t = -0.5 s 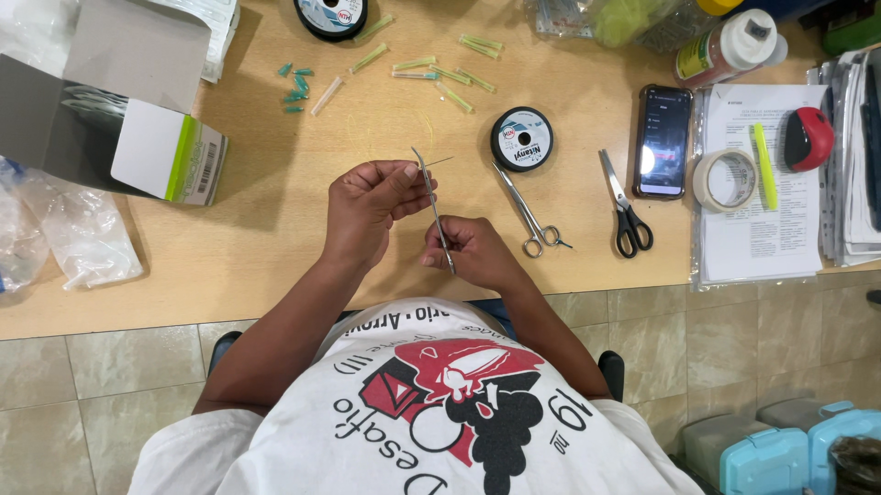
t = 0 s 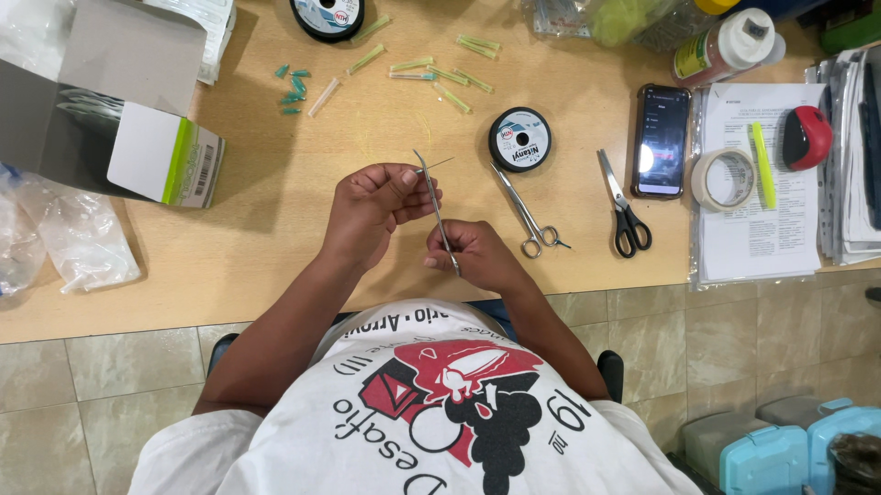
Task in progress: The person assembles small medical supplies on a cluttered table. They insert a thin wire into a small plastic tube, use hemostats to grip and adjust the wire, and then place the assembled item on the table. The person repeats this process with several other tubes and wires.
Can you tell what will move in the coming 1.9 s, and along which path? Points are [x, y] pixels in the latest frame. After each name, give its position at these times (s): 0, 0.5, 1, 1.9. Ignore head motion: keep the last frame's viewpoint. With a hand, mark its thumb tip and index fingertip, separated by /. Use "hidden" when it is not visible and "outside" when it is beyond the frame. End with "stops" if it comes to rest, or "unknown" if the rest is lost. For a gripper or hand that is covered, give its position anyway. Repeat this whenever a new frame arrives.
curved steel hemostat: [438, 216] [439, 216] [461, 216] [439, 234]
thin metal needle with thread: [435, 165] [441, 166] [466, 165] hidden
left hand: [417, 171]/[423, 174] [426, 166]/[426, 175] [451, 165]/[453, 170] [404, 122]/[414, 123]
right hand: [420, 260]/[431, 255] [420, 255]/[428, 255] [443, 260]/[450, 259] [467, 275]/[473, 223]

